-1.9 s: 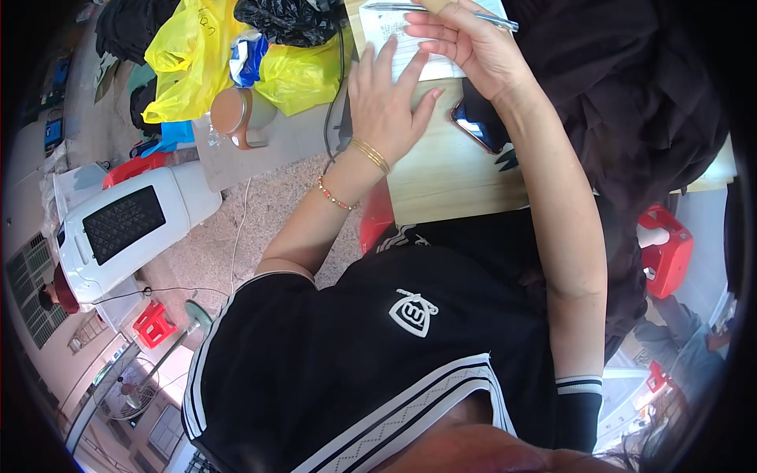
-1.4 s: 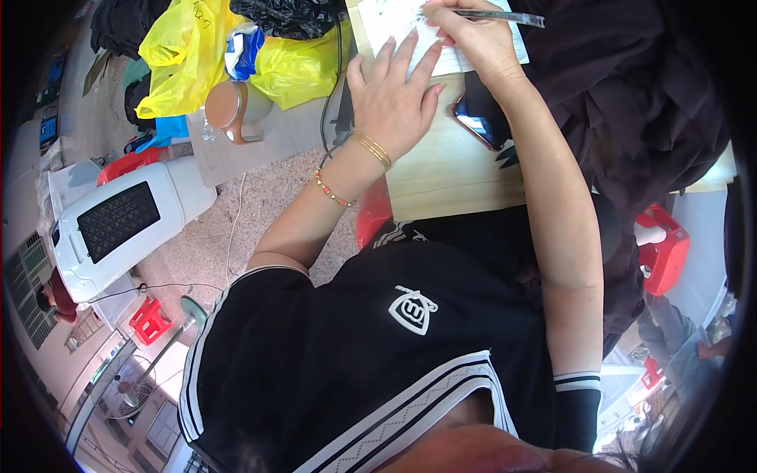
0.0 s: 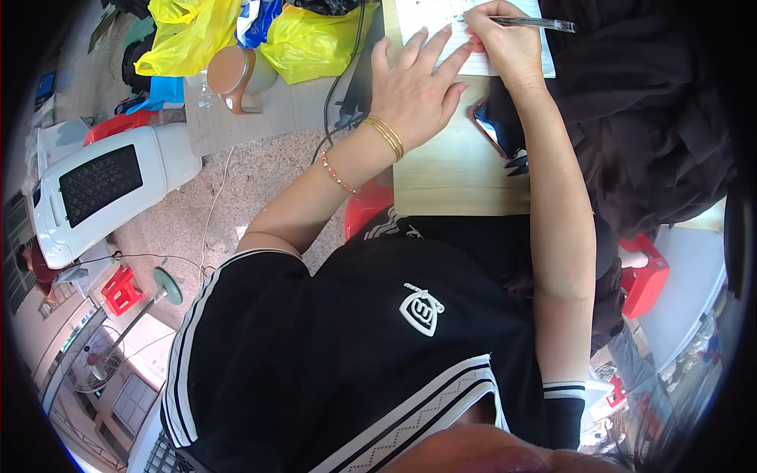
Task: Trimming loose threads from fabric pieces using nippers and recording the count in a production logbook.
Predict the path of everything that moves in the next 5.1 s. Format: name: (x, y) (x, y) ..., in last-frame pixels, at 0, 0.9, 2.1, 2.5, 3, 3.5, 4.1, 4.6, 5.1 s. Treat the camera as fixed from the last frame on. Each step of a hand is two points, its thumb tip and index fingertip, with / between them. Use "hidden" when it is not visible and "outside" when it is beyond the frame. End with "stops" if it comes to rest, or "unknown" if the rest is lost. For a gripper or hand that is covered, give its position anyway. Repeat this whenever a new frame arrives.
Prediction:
small white logbook: hidden hidden (463, 17) (461, 13) (458, 2) outside (480, 7) (453, 7) (459, 8)
right hand: (469, 15)/(472, 19) (470, 16)/(473, 20) (524, 10)/outside (513, 16)/(513, 4) (499, 19)/(492, 10) (484, 18)/(483, 12) (498, 26)/(498, 24) (468, 42)/(462, 15) (450, 50)/(453, 27)

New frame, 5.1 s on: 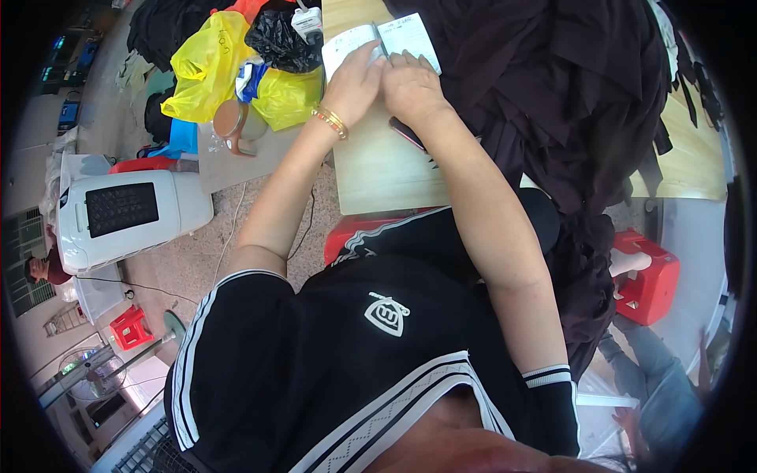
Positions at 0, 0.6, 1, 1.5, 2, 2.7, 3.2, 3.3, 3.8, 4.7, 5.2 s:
clear ballpoint pen: hidden hidden hidden hidden (474, 1) (445, 37) (429, 58) (431, 59) (435, 55) (487, 108) (429, 56)
left hand: (380, 60)/(376, 42) (363, 51)/(356, 37) (370, 55)/(363, 39) (423, 80)/(404, 55) (395, 69)/(389, 65) (390, 79)/(380, 79) (354, 77)/(350, 74) (349, 80)/(344, 74) (351, 80)/(344, 77) (362, 51)/(346, 55) (355, 53)/(344, 16)
right hand: (384, 82)/(386, 65) (380, 85)/(384, 71) (384, 93)/(384, 76) (444, 6)/(443, 6) outside (412, 50)/(418, 68) (413, 65)/(419, 57) (412, 71)/(420, 56) (413, 70)/(425, 51) (414, 79)/(382, 51) (420, 69)/(431, 43)

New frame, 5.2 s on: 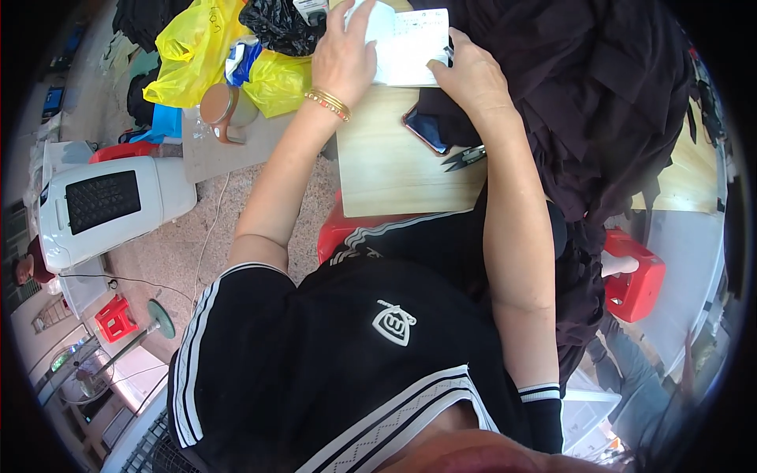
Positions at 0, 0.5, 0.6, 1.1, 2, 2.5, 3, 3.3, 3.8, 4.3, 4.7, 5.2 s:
small white logbook: (396, 45) (385, 38) (384, 38) (377, 32) (379, 43) (379, 45) (377, 47) (378, 53) (377, 72) (381, 62) (376, 72) (374, 73)
clear ballpoint pen: (451, 50) (472, 37) (472, 38) (467, 43) (439, 63) (437, 64) (436, 64) (450, 60) (469, 44) (480, 25) (440, 29) (434, 32)
left hand: (373, 39)/outside (430, 84)/(432, 64) (427, 82)/(429, 67) (412, 58)/(407, 54) (351, 50)/(341, 46) (344, 58)/(356, 35) (349, 49)/(339, 41) (362, 63)/(359, 47) (369, 80)/(378, 64) (403, 71)/(400, 55) (359, 81)/(360, 66) (355, 85)/(357, 68)
right hand: (441, 62)/(453, 36) (454, 38)/(467, 23) (451, 38)/(467, 24) (444, 44)/(461, 30) (438, 70)/(434, 51) unknown

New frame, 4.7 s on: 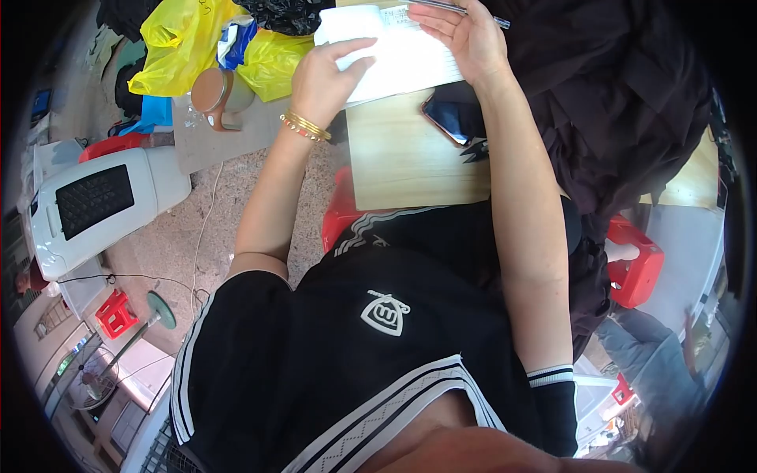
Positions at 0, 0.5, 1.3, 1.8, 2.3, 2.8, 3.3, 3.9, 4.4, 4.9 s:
clear ballpoint pen: (459, 11) (453, 12) (423, 13) hidden hidden hidden hidden hidden hidden hidden
left hand: (369, 62)/(369, 45) (364, 66)/(367, 48) (346, 65)/(351, 54) (345, 66)/(351, 56) (345, 67)/(352, 57) (344, 67)/(350, 57) (344, 67)/(350, 57) (343, 67)/(349, 57) (342, 68)/(346, 56) (349, 66)/(355, 56)
right hand: outside (407, 5)/(405, 5) (401, 11)/(406, 19) unknown

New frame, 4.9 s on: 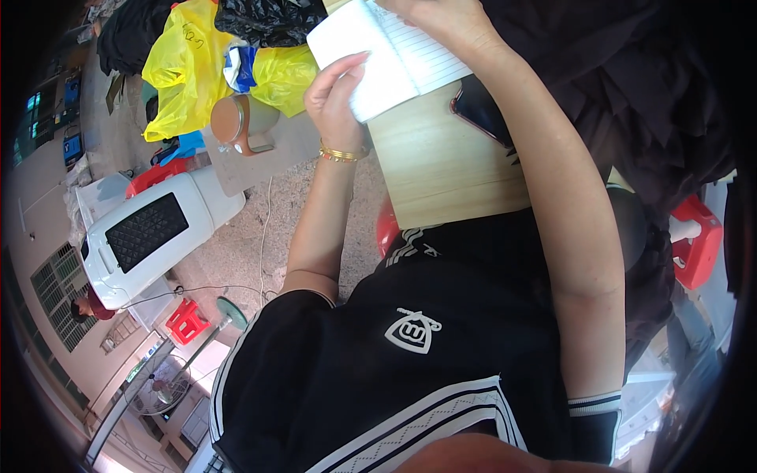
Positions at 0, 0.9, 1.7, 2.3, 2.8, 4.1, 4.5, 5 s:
right hand: outside (378, 9)/(385, 12) (378, 14)/(387, 14) (377, 7)/(385, 10) (379, 8)/(388, 10) outside (389, 1)/(396, 6) (393, 1)/(402, 6)

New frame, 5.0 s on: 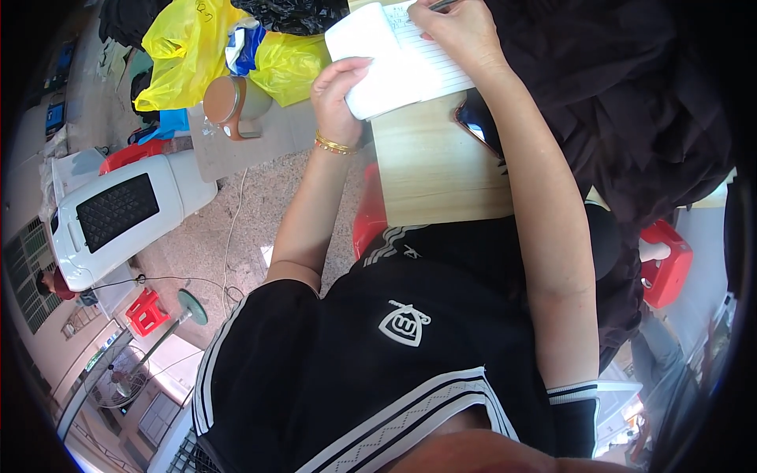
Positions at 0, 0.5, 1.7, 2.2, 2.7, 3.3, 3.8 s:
small white logbook: (397, 53) (398, 54) (398, 53) (401, 54) (403, 40) (384, 49) (414, 29)
clear ballpoint pen: (442, 5) (444, 7) (450, 3) outside outside hidden hidden
left hand: (359, 71)/(364, 61) (360, 71)/(365, 61) (359, 71)/(363, 61) (363, 64)/(369, 52) (454, 95)/(444, 33) (436, 99)/(437, 76) (422, 111)/(365, 42)
right hand: (418, 9)/(424, 15) (422, 8)/(427, 15) (423, 6)/(426, 14) outside outside (453, 29)/outside (462, 22)/outside

